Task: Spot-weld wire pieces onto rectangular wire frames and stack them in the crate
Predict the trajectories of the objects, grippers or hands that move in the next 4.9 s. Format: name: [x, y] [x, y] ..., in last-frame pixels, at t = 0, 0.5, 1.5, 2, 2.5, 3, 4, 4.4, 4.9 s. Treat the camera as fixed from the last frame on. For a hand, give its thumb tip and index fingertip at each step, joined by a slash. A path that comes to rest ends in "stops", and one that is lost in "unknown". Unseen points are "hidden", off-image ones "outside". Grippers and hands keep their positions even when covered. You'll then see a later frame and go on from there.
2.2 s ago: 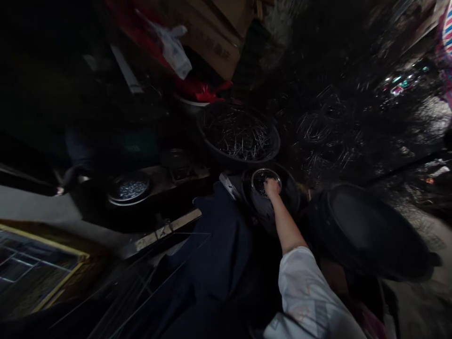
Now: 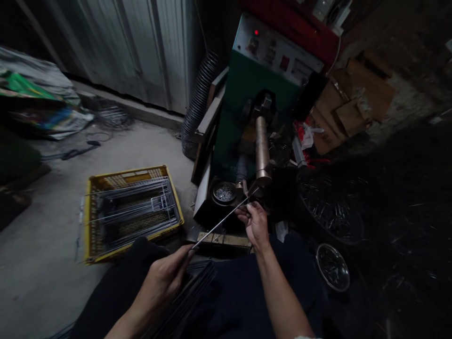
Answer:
rectangular wire frame: [222, 219] [226, 217] hidden hidden [248, 213] [242, 207] [249, 197] stops
short metal pin: hidden hidden hidden hidden [302, 232] [242, 215] [246, 204] [247, 201] [248, 199]
left hand: [193, 256]/[199, 252] [198, 247]/[202, 245] unknown
right hand: [247, 205]/[249, 205] [251, 201]/[251, 204] [311, 233]/[312, 235] [334, 254]/[336, 260] [300, 232]/[299, 235] [243, 215]/[244, 218] [247, 204]/[249, 206] [248, 202]/[249, 203] [249, 200]/[248, 203]

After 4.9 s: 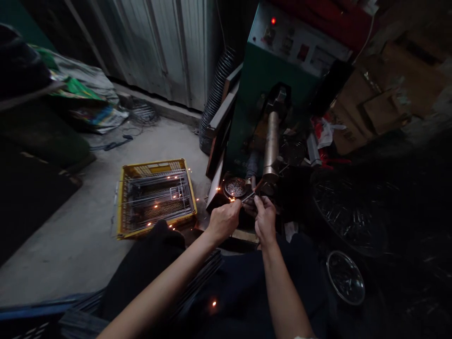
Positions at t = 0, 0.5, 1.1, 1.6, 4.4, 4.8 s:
rectangular wire frame: [258, 192] [269, 188] [191, 211] [105, 195] hidden hidden
small U-shaped wire piece: hidden hidden hidden hidden [348, 214] [298, 232]
left hand: [235, 207]/[237, 210] [244, 199]/[244, 201] [174, 218]/[178, 219] [94, 220]/[97, 221] unknown
right hand: [255, 197]/[255, 199] [264, 192]/[262, 198] [214, 275]/[216, 280] [213, 286]/[212, 292] [365, 215]/[367, 212] [304, 220]/[302, 220]

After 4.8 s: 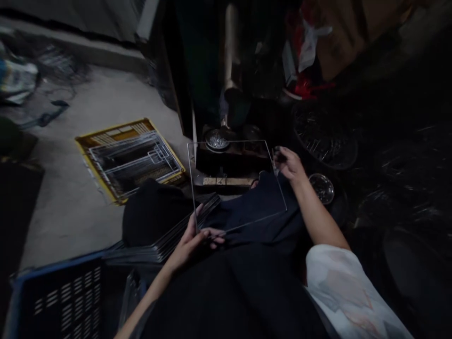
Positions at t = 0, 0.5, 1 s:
small U-shaped wire piece: [275, 160] [229, 168] [230, 152]
right hand: [280, 148]/[278, 149] [235, 156]/[238, 158] [234, 139]/[239, 144]

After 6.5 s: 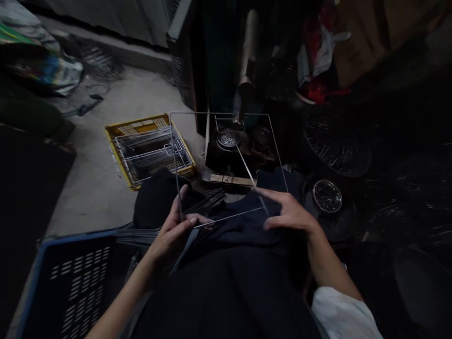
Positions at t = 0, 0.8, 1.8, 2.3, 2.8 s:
rectangular wire frame: [227, 162] [234, 158] [227, 106] [226, 85] [225, 81]
small U-shaped wire piece: [229, 122] [233, 113] [226, 62] [220, 42] [219, 35]
straight wire rod: [251, 177] [242, 163] [237, 115] [231, 89] [231, 87]
left hand: [200, 218]/[187, 188] [196, 202]/[190, 180] [196, 144]/[186, 123] [196, 119]/[186, 101] [195, 117]/[185, 95]
right hand: [264, 227]/[256, 191] [253, 206]/[241, 178] [247, 151]/[247, 131] [245, 124]/[249, 106] [246, 123]/[252, 107]

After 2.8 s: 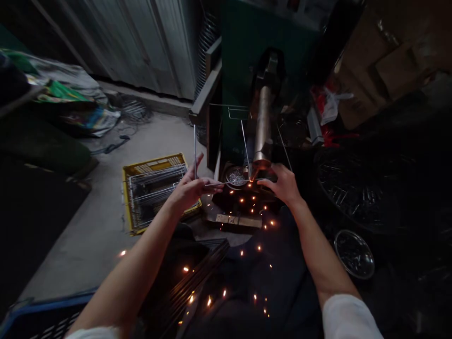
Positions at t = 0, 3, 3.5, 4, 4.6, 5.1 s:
rectangular wire frame: [240, 146] hidden [257, 220] [237, 215] [228, 210] [227, 210]
straight wire rod: [246, 151] hidden [257, 225] hidden hidden hidden
short metal pin: hidden hidden [337, 220] [257, 202] [248, 198] [249, 196]
right hand: [260, 182]/[265, 166] [350, 248]/[352, 246] [334, 222]/[329, 222] [257, 198]/[257, 203] [247, 195]/[249, 198] [249, 193]/[251, 196]

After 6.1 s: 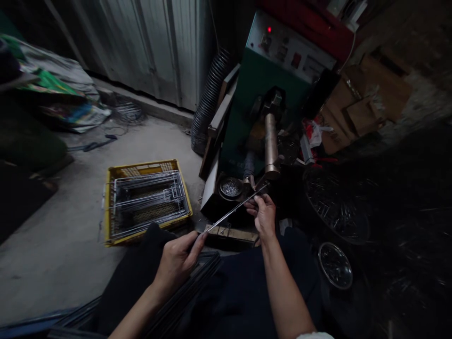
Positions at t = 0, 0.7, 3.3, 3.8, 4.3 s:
rectangular wire frame: [236, 208] [233, 207] hidden [250, 203] [258, 194]

